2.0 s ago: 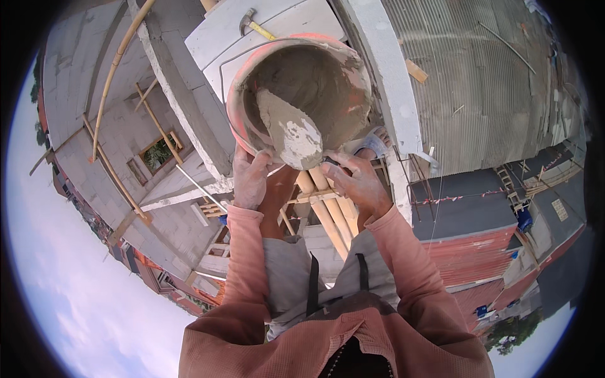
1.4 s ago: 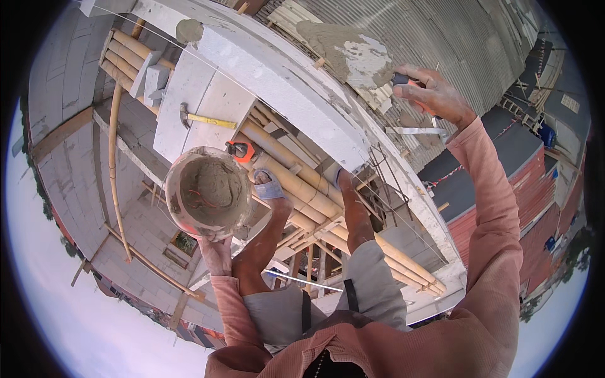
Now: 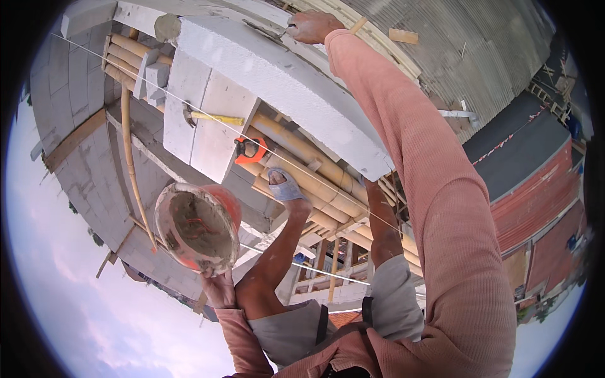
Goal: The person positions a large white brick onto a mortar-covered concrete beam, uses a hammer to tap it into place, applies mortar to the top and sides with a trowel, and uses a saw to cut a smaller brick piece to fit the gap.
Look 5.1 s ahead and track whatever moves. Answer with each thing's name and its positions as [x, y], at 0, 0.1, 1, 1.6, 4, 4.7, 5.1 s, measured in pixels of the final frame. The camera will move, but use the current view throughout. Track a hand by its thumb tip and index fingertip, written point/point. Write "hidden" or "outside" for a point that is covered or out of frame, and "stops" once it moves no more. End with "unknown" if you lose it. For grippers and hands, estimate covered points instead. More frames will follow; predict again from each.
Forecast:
orange mortar bucket: [199, 227] [197, 226] [200, 225] [208, 217] [150, 131] [160, 136] [164, 138]
trowel with orange handle: [276, 34] [274, 37] [256, 25] [314, 6] [152, 136] stops
left hand: [207, 269]/[203, 254] [207, 269]/[202, 253] [208, 268]/[205, 252] [214, 257]/[207, 244] [158, 141]/[160, 136] [173, 146]/[174, 141] [173, 149]/[180, 143]
right hand: [293, 31]/[294, 28] [292, 36]/[295, 33] [271, 24]/[274, 18] [315, 16]/[319, 21] [348, 280]/[353, 267] [347, 278]/[354, 265] [333, 248]/[339, 236]

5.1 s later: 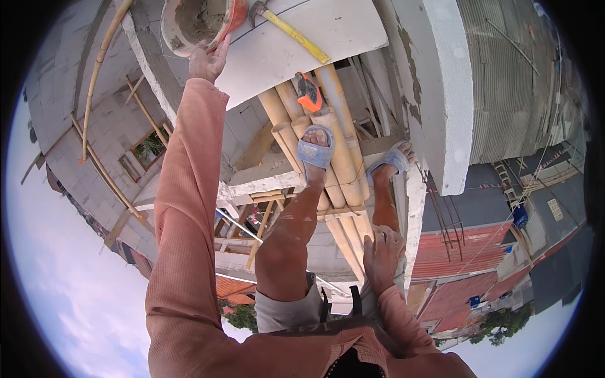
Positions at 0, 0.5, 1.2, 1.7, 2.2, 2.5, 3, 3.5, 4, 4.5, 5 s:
small white brick piece: hidden hidden hidden hidden outside outside [341, 46] [411, 151] [447, 229] [442, 223] [441, 223]
left hand: [199, 40]/[209, 38] [253, 90]/[257, 90] [303, 88]/[268, 97] [311, 87]/[275, 93] [310, 81]/[270, 90] [304, 78]/[267, 90] [289, 83]/[258, 88] [269, 124]/[254, 129] [388, 166]/[385, 142] [397, 186]/[405, 160] [398, 185]/[403, 158]
right hand: [367, 239]/[375, 228] [323, 88]/[326, 75] outside outside outside outside [375, 50]/[329, 34] [380, 138]/[354, 116] [387, 202]/[380, 174] [390, 200]/[388, 174] [390, 199]/[386, 174]

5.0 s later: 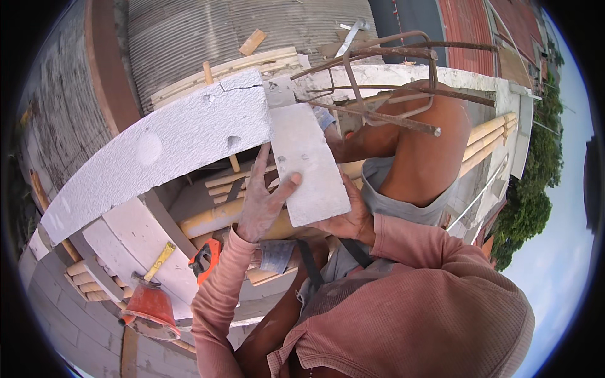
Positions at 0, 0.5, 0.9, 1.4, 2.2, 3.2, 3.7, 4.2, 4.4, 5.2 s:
small white brick piece: [308, 164] [246, 250] [188, 317] [195, 302] [127, 265] [165, 273] [183, 289] [140, 270] stops
hand saw with orange handle: [205, 261] [205, 261] [205, 261] [197, 269] [156, 283] [199, 164] [139, 228] [161, 262] [171, 245] [163, 270]
hammer with yellow handle: [156, 266] [156, 266] [156, 266] [156, 266] [156, 266] [156, 266] [174, 310] [173, 342] stops
left hand: [298, 178]/[270, 146] [249, 272]/[219, 222] [200, 330]/[192, 314] [202, 312]/[200, 303] [128, 278]/[127, 268] [165, 288]/[164, 280] [186, 293]/[188, 283] [143, 280]/[143, 267] [143, 279]/[143, 270] [157, 299]/[154, 289]
right hand: [340, 168]/[300, 171] [305, 204]/[294, 214] [205, 274]/[199, 264] [197, 278]/[186, 267] [118, 353]/[94, 324] outside outside [181, 278]/[160, 246] [187, 261]/[186, 231] [193, 278]/[171, 265]

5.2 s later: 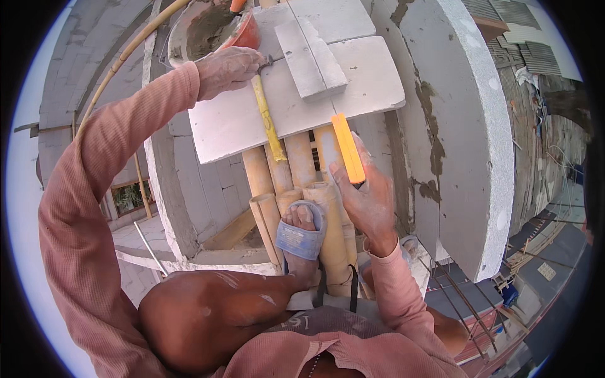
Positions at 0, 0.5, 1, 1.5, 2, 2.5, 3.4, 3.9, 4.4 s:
small white brick piece: [310, 59] [303, 58] [304, 58] [310, 60] [303, 58] [306, 61] [299, 53] [306, 60] [303, 63]
hand saw with orange handle: [337, 115] [340, 116] [343, 127] [342, 132] [331, 115] [338, 146] [321, 99] [340, 159] [339, 174]
left hand: [256, 62]/[261, 59] [289, 23]/[278, 19] [285, 22]/[288, 19] [295, 21]/[285, 21] [284, 23]/[281, 21] [283, 25]/[279, 24] [268, 26]/[273, 29] [287, 37]/[269, 38] [286, 39]/[270, 39]
right hand: [333, 166]/[348, 136] [344, 162]/[356, 134] [347, 176]/[364, 143] [339, 190]/[360, 155] [334, 166]/[350, 136] [338, 198]/[353, 165] [327, 139]/[343, 105] [339, 199]/[354, 170] [342, 210]/[354, 180]

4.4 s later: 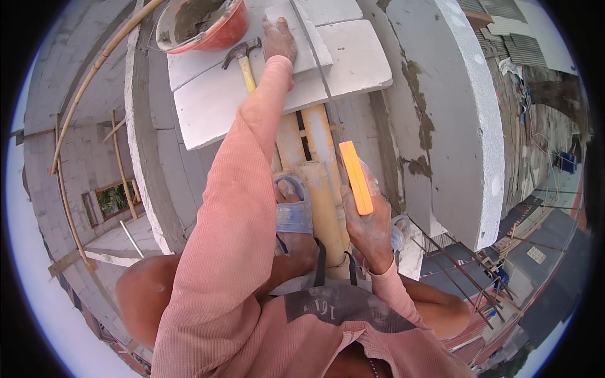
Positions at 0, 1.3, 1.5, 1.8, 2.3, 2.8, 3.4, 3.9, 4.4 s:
hand saw with orange handle: [343, 142] [353, 166] [350, 102] [363, 163] [357, 150] [348, 111] [348, 126] [354, 136] [364, 160]
left hand: [286, 18]/[268, 19] [285, 16]/[272, 8] [295, 16]/[284, 8] [289, 17]/[277, 9] [288, 17]/[275, 9] [295, 14]/[282, 6] stops
right hand: [347, 178]/[359, 148] [361, 211]/[368, 181] [360, 164]/[365, 134] [365, 217]/[373, 187] [364, 190]/[370, 161] [362, 168]/[368, 141] [356, 181]/[364, 154] [360, 190]/[367, 163] [367, 210]/[375, 183]

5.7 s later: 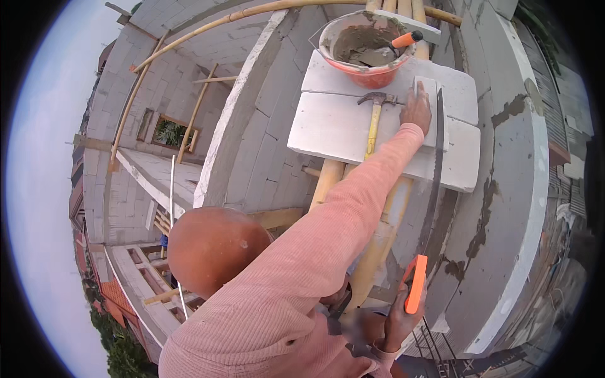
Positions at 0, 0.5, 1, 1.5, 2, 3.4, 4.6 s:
small white brick piece: [428, 113] [424, 114] [408, 115] [420, 117] [420, 113] [424, 114] [424, 121]
hand saw with orange handle: [425, 232] [431, 215] [413, 195] [423, 191] [422, 195] [427, 188] [422, 206]
left hand: [425, 98]/[416, 83] [421, 100]/[412, 86] [409, 98]/[400, 86] [414, 98]/[406, 86] [414, 93]/[405, 81] [417, 92]/[410, 79] [420, 94]/[419, 87]
right hand: [408, 280]/[422, 264] [418, 259]/[427, 247] [409, 247]/[421, 229] [410, 235]/[422, 220] [411, 241]/[422, 224] [416, 223]/[434, 204] [408, 249]/[421, 233]

